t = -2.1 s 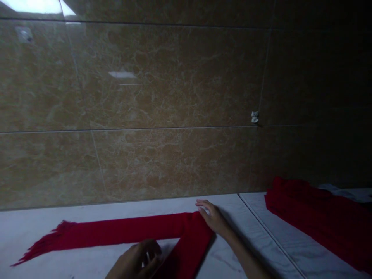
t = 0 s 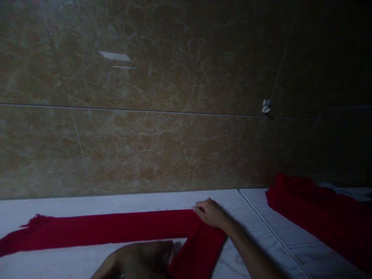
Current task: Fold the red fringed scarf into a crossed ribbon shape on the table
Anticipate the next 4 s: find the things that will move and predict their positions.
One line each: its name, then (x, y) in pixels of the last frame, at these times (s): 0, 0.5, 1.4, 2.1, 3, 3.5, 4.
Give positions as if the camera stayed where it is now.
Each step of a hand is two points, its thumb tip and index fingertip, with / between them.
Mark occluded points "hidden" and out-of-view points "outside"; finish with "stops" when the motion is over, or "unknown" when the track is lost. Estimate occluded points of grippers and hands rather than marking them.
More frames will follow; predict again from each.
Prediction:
red fringed scarf: (155, 225) (154, 225) (148, 226) (148, 226) (146, 226) (151, 226) (151, 226)
left hand: outside outside (199, 263)/(196, 229) outside/(206, 235) (191, 244)/(199, 235) (198, 261)/(196, 230) (197, 260)/(196, 229)
right hand: (192, 208)/(198, 219) (193, 210)/(197, 218) (193, 211)/(190, 198) (193, 217)/(188, 207) (210, 194)/(205, 194) (206, 202)/(209, 211) (206, 200)/(208, 213)

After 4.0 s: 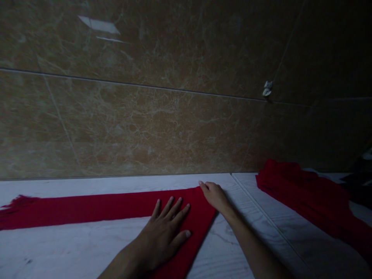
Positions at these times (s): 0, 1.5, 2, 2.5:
red fringed scarf: (145, 205) (170, 197) (169, 194) (169, 193)
right hand: (200, 182)/(201, 193) (209, 180)/(210, 192) (211, 178)/(213, 190) (200, 187)/(201, 179)

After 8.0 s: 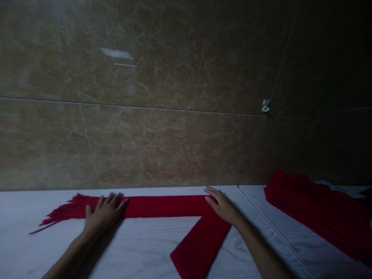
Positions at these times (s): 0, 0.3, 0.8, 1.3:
right hand: (207, 196)/(204, 191) (205, 199)/(203, 192) (203, 202)/(201, 194) (202, 203)/(201, 195)

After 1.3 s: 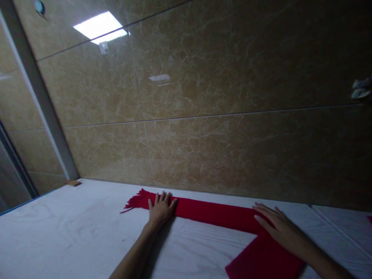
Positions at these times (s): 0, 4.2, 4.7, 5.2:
left hand: (176, 200)/(170, 194) (172, 209)/(176, 200) unknown
right hand: (254, 218)/(250, 208) (284, 197)/(264, 195) (289, 195)/(265, 195) (282, 196)/(262, 199)

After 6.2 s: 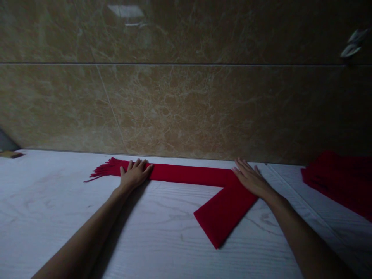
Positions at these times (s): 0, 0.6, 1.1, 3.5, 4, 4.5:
right hand: (234, 169)/(234, 162) (235, 163)/(231, 160) (245, 158)/(232, 158) (267, 149)/(250, 156) (265, 153)/(243, 155) (250, 158)/(234, 160)

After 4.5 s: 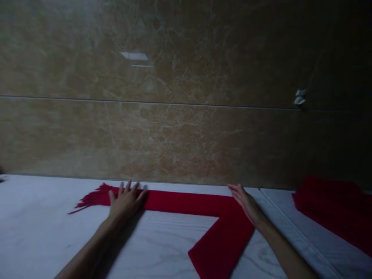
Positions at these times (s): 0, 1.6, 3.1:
red fringed scarf: (194, 204) (196, 206) (202, 214)
left hand: (144, 191)/(139, 183) (126, 170)/(132, 168) (179, 194)/(183, 192)
right hand: (240, 184)/(226, 186) (226, 193)/(220, 194) (215, 242)/(203, 233)

